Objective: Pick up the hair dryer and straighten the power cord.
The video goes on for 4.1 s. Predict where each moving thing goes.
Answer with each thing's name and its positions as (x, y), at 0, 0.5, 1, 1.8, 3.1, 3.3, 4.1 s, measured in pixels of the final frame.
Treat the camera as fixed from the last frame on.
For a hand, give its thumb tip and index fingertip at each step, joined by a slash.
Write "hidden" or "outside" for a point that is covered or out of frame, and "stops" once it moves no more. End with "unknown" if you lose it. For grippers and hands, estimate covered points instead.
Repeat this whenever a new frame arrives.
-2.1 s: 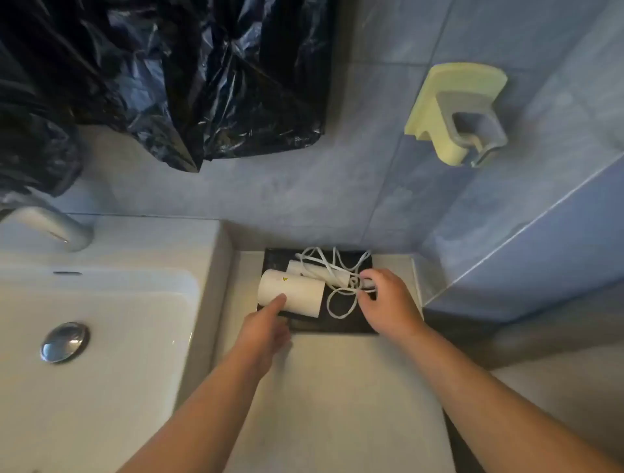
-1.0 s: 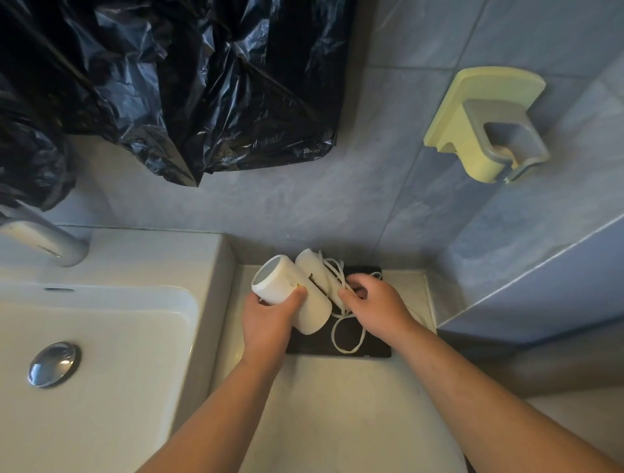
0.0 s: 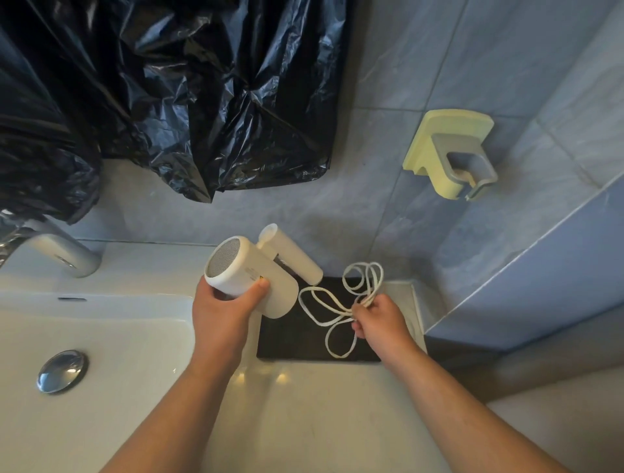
white hair dryer with cord: (263, 273) (256, 256) (258, 233) (270, 244) (109, 417) outside hidden
left hand: (266, 282)/(236, 260) (263, 295)/(233, 235) (244, 268)/(233, 184) (257, 231)/(246, 178) (79, 350)/outside outside/(248, 365) unknown
right hand: (357, 306)/(357, 306) (371, 282)/(382, 261) (325, 247)/(324, 191) (361, 220)/(341, 214) (510, 218)/(474, 243) unknown

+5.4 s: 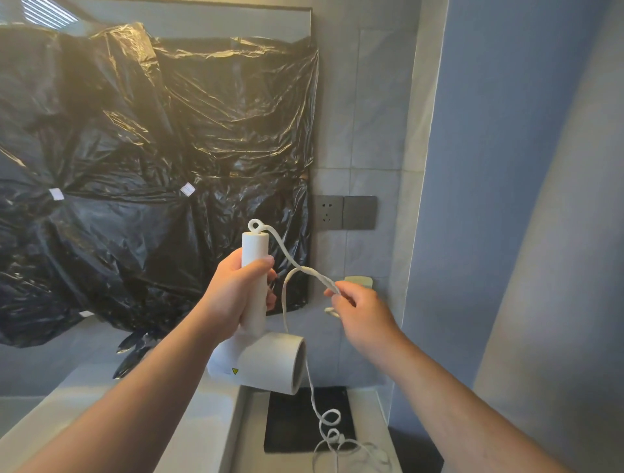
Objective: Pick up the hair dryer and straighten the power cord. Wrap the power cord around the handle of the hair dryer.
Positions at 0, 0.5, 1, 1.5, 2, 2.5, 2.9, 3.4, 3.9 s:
white hair dryer with cord: (257, 346) (247, 351) (231, 330) (236, 332) (226, 334) (237, 333) (234, 333) (243, 335) (246, 348)
left hand: (273, 263)/(271, 265) (279, 279)/(279, 274) (247, 274)/(240, 273) (262, 284)/(252, 284) (253, 282)/(246, 284) (250, 276)/(247, 279) (241, 273)/(239, 274) (241, 270)/(237, 266) (242, 275)/(242, 273)
right hand: (335, 295)/(322, 296) (323, 274)/(306, 261) (312, 273)/(310, 272) (321, 264)/(311, 265) (286, 264)/(304, 290) (288, 263)/(289, 272) (300, 262)/(292, 282) (298, 306)/(283, 281) (286, 292)/(278, 286)

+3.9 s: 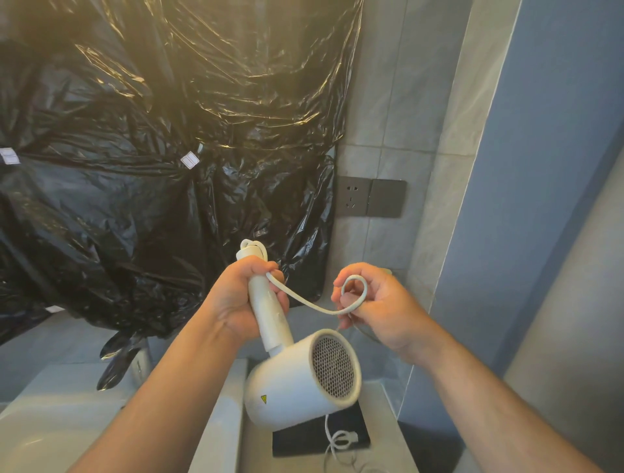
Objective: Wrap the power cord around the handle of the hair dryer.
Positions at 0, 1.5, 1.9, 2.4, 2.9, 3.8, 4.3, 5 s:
white hair dryer with cord: (293, 366) (329, 281) (278, 245) (290, 263) (316, 308) (339, 333) (329, 346) (336, 297)
left hand: (280, 273)/(278, 270) (310, 314)/(313, 303) (276, 254)/(294, 287) (287, 280)/(289, 314) (295, 324)/(275, 352) (308, 352)/(283, 350) (294, 349)/(278, 318) (293, 317)/(267, 293)
right hand: (337, 295)/(333, 289) (356, 266)/(329, 267) (346, 274)/(338, 267) (340, 287)/(329, 265) (353, 264)/(341, 266) (342, 295)/(335, 298) (340, 293)/(349, 295) (331, 290)/(327, 297)

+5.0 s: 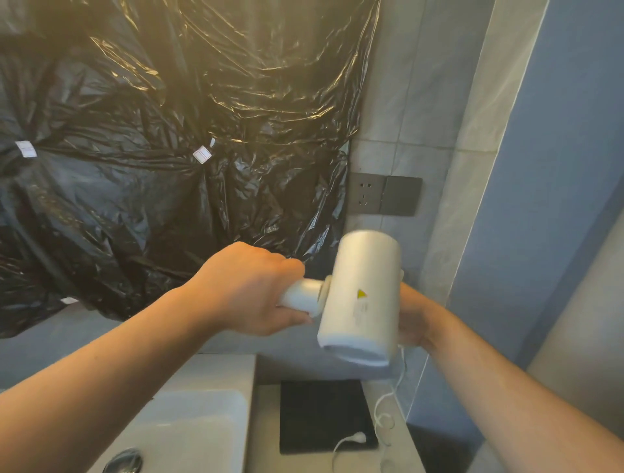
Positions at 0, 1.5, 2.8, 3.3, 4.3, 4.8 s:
white hair dryer with cord: (349, 297) (353, 358) (334, 260) (322, 312) (356, 382) (383, 383)
left hand: (305, 316)/(278, 291) (315, 348)/(293, 314) (314, 285)/(286, 277) (298, 330)/(283, 313) (317, 383)/(296, 336) (339, 386)/(319, 325)
right hand: (344, 290)/(340, 297) (336, 296)/(346, 294) (322, 318)/(316, 337) (326, 311)/(342, 313) (333, 330)/(352, 315) (353, 328)/(344, 319)

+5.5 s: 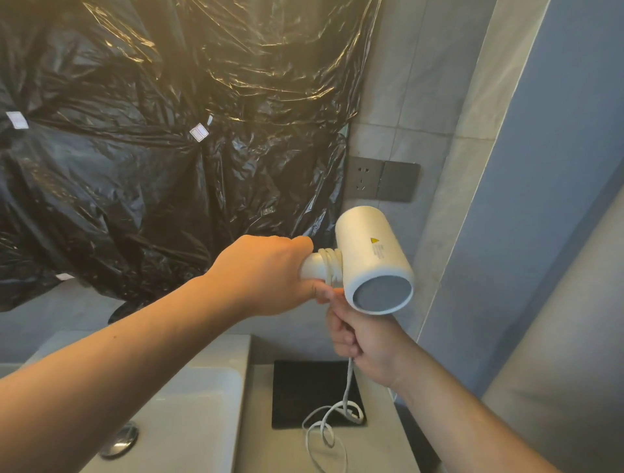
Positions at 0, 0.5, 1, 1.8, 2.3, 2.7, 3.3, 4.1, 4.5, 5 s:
white hair dryer with cord: (363, 261) (339, 261) (336, 289) (357, 345) (367, 361) (385, 357) (385, 299) (357, 247) (343, 277) (331, 304)
left hand: (335, 286)/(297, 262) (311, 280)/(286, 268) (314, 303)/(302, 291) (319, 330)/(309, 297) (316, 349)/(304, 311) (339, 342)/(342, 291) (339, 317)/(342, 278) (340, 279)/(311, 277) (339, 297)/(319, 286) (335, 328)/(346, 263)
right hand: (321, 296)/(322, 306) (323, 315)/(335, 335) (327, 294)/(337, 293) (336, 299)/(341, 295) (349, 299)/(354, 305) (365, 289)/(356, 296) (345, 305)/(338, 308) (370, 246)/(364, 256) (366, 257)/(356, 264) (324, 292)/(331, 286)

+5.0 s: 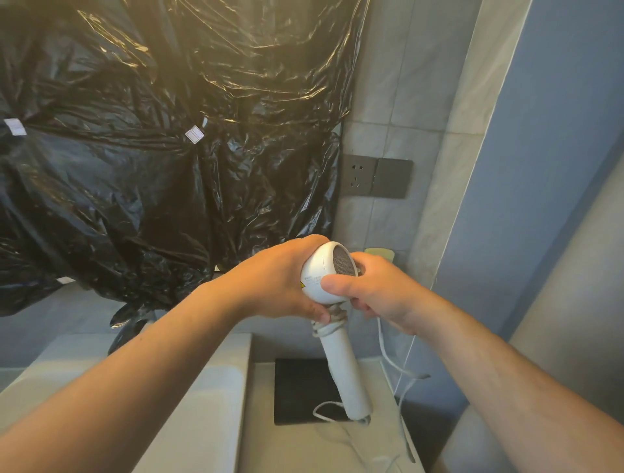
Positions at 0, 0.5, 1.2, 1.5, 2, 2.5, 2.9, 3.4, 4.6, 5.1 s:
white hair dryer with cord: (327, 297) (329, 276) (329, 264) (329, 271) (312, 245) (298, 240) (300, 243) (302, 246) (306, 281) (317, 259)
left hand: (331, 321)/(340, 258) (339, 295)/(333, 235) (341, 298)/(313, 193) (340, 297)/(315, 220) (331, 273)/(290, 203) (338, 260)/(272, 205) (323, 248)/(274, 220) (315, 239)/(301, 238) (318, 262)/(313, 249) (327, 251)/(299, 202)
right hand: (319, 286)/(326, 280) (322, 278)/(335, 286) (349, 276)/(336, 271) (349, 274)/(344, 272) (349, 261)/(340, 269) (338, 250)/(331, 239) (341, 257)/(331, 252) (333, 257)/(320, 237) (343, 307)/(341, 301) (348, 269)/(340, 279)

